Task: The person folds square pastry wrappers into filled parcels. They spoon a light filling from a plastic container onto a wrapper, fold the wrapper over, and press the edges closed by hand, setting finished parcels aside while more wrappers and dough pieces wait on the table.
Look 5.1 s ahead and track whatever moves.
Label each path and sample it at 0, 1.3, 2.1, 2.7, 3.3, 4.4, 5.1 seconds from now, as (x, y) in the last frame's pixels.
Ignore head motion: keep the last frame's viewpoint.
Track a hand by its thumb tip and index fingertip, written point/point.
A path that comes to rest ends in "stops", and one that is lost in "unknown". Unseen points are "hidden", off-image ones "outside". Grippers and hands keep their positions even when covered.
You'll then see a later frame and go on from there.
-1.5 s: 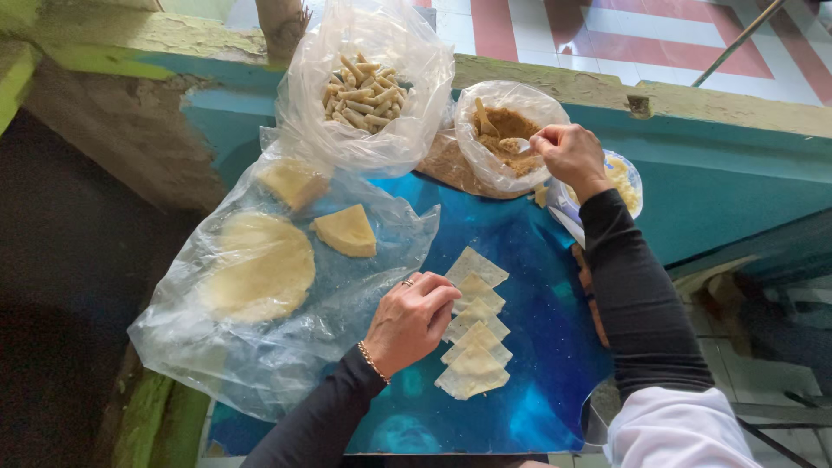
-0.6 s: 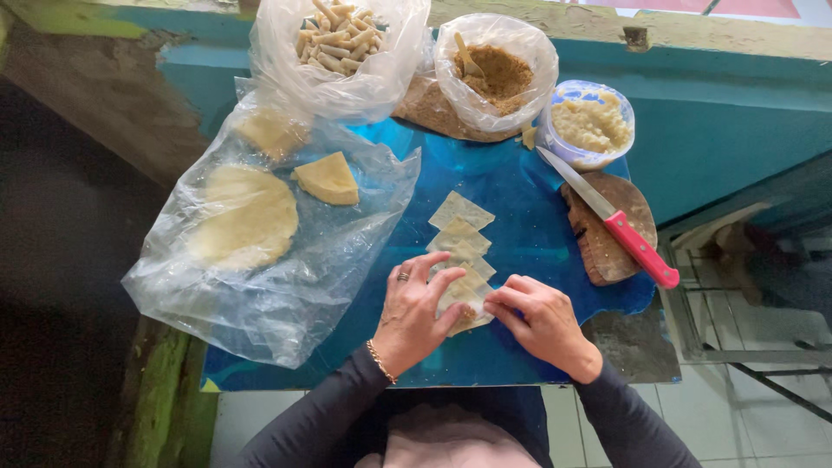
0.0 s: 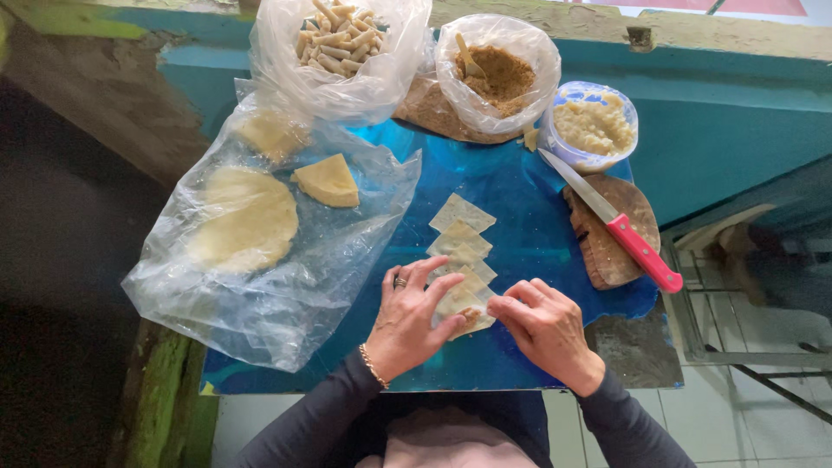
small white plastic spoon: (477, 313) (512, 92) stops
left hand: (460, 322)/(460, 280) (449, 342)/(448, 321) (448, 335)/(451, 327) (457, 308)/(445, 299) (453, 317)/(448, 315) (457, 320)/(456, 312) (460, 314)/(454, 309)
right hand: (497, 312)/(494, 305) (487, 323)/(495, 313) (473, 333)/(472, 319) (474, 323)/(467, 314) (465, 314)/(468, 310) (468, 309)/(471, 304) (472, 306)/(474, 299)

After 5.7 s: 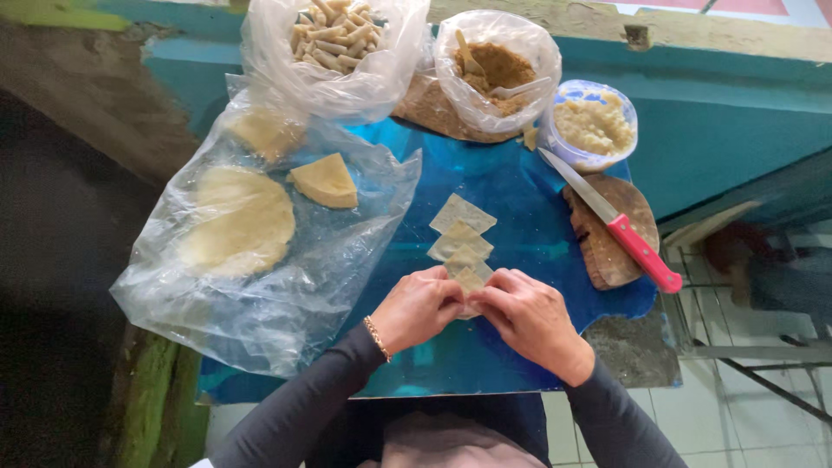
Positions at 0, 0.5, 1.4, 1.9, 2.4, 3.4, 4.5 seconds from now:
square pastry wrapper: (468, 303) (463, 298) (463, 278) outside hidden hidden hidden
left hand: (461, 310)/(457, 304) (456, 304)/(451, 300) (454, 273)/(448, 272) (442, 274)/(438, 275) (439, 275)/(435, 274) (446, 276)/(446, 266) (439, 284)/(445, 271)
right hand: (483, 308)/(480, 300) (475, 306)/(476, 297) (464, 284)/(464, 265) outside (623, 98)/(618, 87) (600, 171)/(596, 155) (576, 178)/(610, 129)

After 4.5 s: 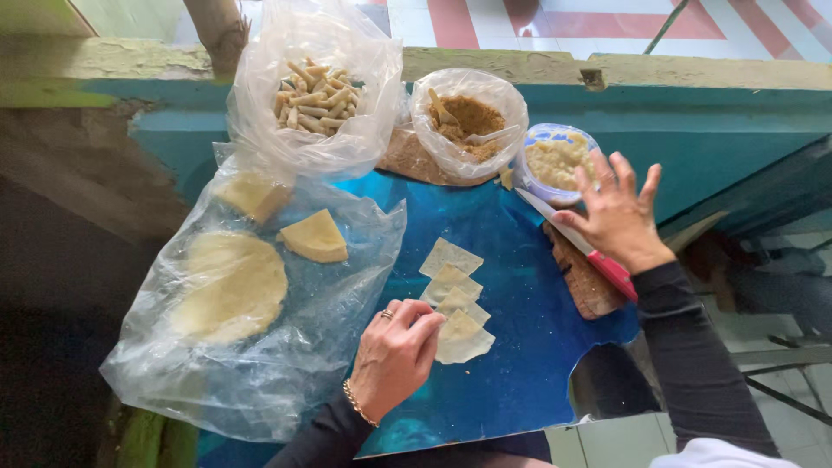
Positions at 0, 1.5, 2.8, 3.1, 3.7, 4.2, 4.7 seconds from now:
small white plastic spoon: (485, 138) (483, 144) (491, 127) (495, 198) (480, 331) (483, 342) (491, 312)
left hand: (434, 333)/(439, 320) (433, 336)/(437, 318) (430, 329)/(435, 316) (428, 323)/(432, 313) (467, 333)/(454, 296) (456, 344)/(453, 310) (444, 353)/(443, 337)
right hand: (553, 214)/(579, 167) (482, 146)/(507, 139) (515, 125)/(511, 125) (532, 200)/(522, 201) (507, 328)/(501, 324) (514, 339)/(506, 331) (523, 309)/(515, 305)

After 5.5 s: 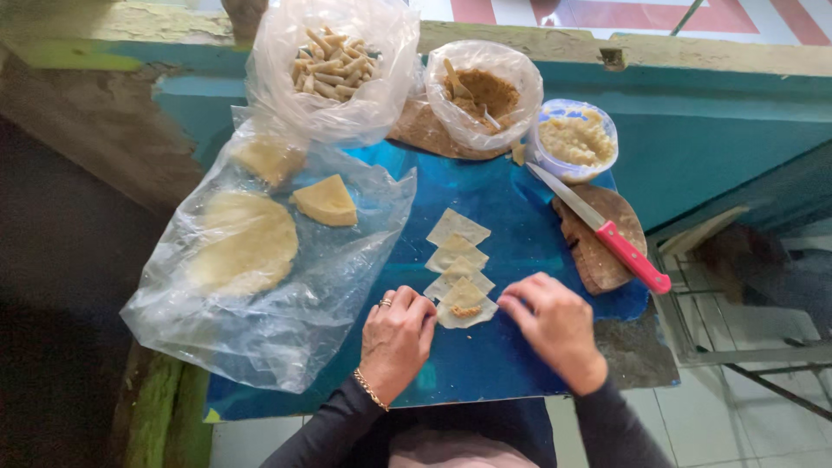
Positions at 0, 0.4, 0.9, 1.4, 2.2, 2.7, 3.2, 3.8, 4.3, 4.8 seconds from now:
square pastry wrapper: (465, 308) (467, 309) (469, 312) (465, 307) (465, 303) (466, 300) (468, 297) (465, 295) (473, 292) (473, 302)
left hand: (434, 317)/(428, 315) (451, 318)/(449, 313) (456, 331)/(458, 321) (459, 307)/(459, 305) (462, 305)/(456, 301) (461, 296)/(458, 296) (458, 295)/(456, 295) (461, 294)/(455, 290) (469, 290)/(457, 291) (469, 309)/(469, 293)
right hand: (501, 297)/(507, 291) (492, 310)/(496, 307) (486, 324)/(481, 303) (471, 310)/(476, 303) (471, 307)/(476, 301) (474, 308)/(477, 301) (469, 304)/(474, 294) (474, 296)/(474, 289) (507, 311)/(487, 289) (512, 322)/(487, 291)

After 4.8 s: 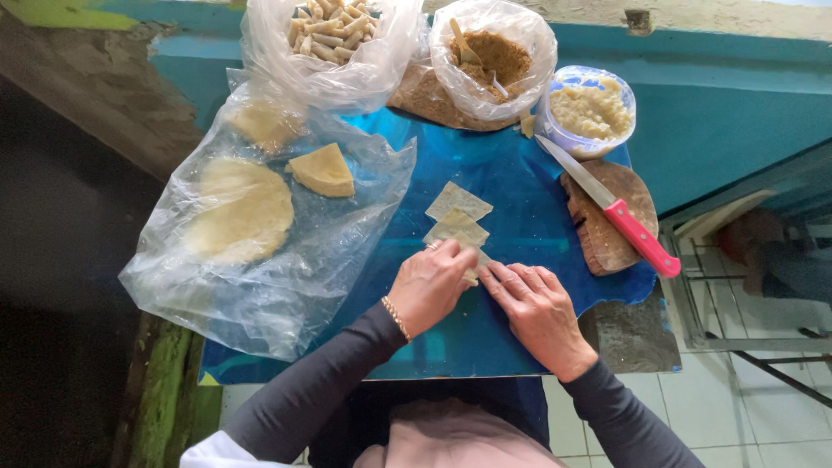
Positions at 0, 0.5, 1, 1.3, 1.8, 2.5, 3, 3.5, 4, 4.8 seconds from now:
square pastry wrapper: (471, 278) (472, 287) (474, 299) (472, 314) (464, 305) (460, 294) (443, 279) hidden hidden hidden
left hand: (465, 285)/(465, 269) (468, 292)/(463, 285) (466, 303)/(480, 279) (466, 323)/(480, 291) (461, 303)/(466, 283) (453, 306)/(452, 298) (435, 272)/(441, 277) (425, 278)/(423, 267) (424, 276)/(422, 269) (431, 276)/(434, 265)
right hand: (509, 300)/(484, 267) (507, 298)/(484, 267) (508, 296)/(487, 266) (508, 299)/(491, 273) (477, 324)/(478, 313) (471, 311)/(468, 294) (458, 280)/(452, 268) outside (596, 158)/(597, 141) (544, 210)/(512, 193)

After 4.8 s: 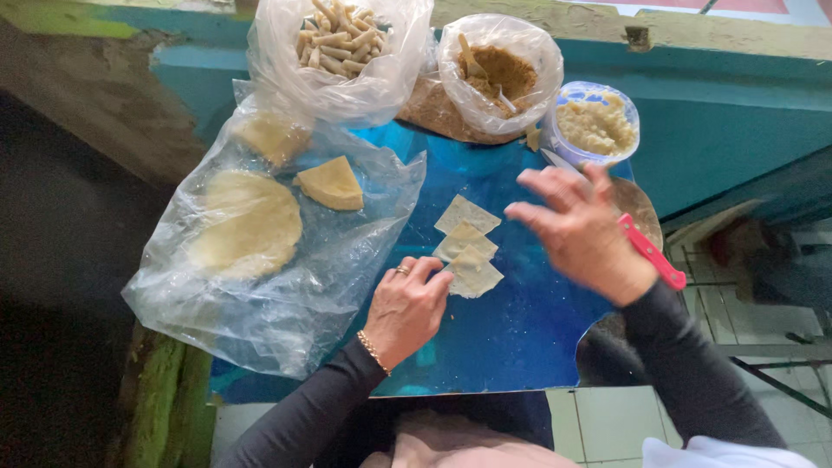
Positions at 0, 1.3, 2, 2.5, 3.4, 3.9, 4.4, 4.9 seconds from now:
small white plastic spoon: (506, 103) (506, 103) hidden hidden (525, 107) (483, 269) (485, 273) (512, 182)
left hand: (443, 292)/(446, 280) (450, 266)/(456, 244) (448, 272)/(452, 253) (445, 269)/(449, 252) (437, 264)/(441, 253) (467, 264)/(461, 233) (471, 275)/(466, 233) (439, 285)/(435, 278)
right hand: (554, 225)/(523, 209) (555, 182)/(570, 151) (499, 90)/(513, 78) (509, 79)/(518, 80) (552, 113)/(538, 111) (503, 268)/(496, 262) (508, 272)/(500, 265) (547, 186)/(536, 185)

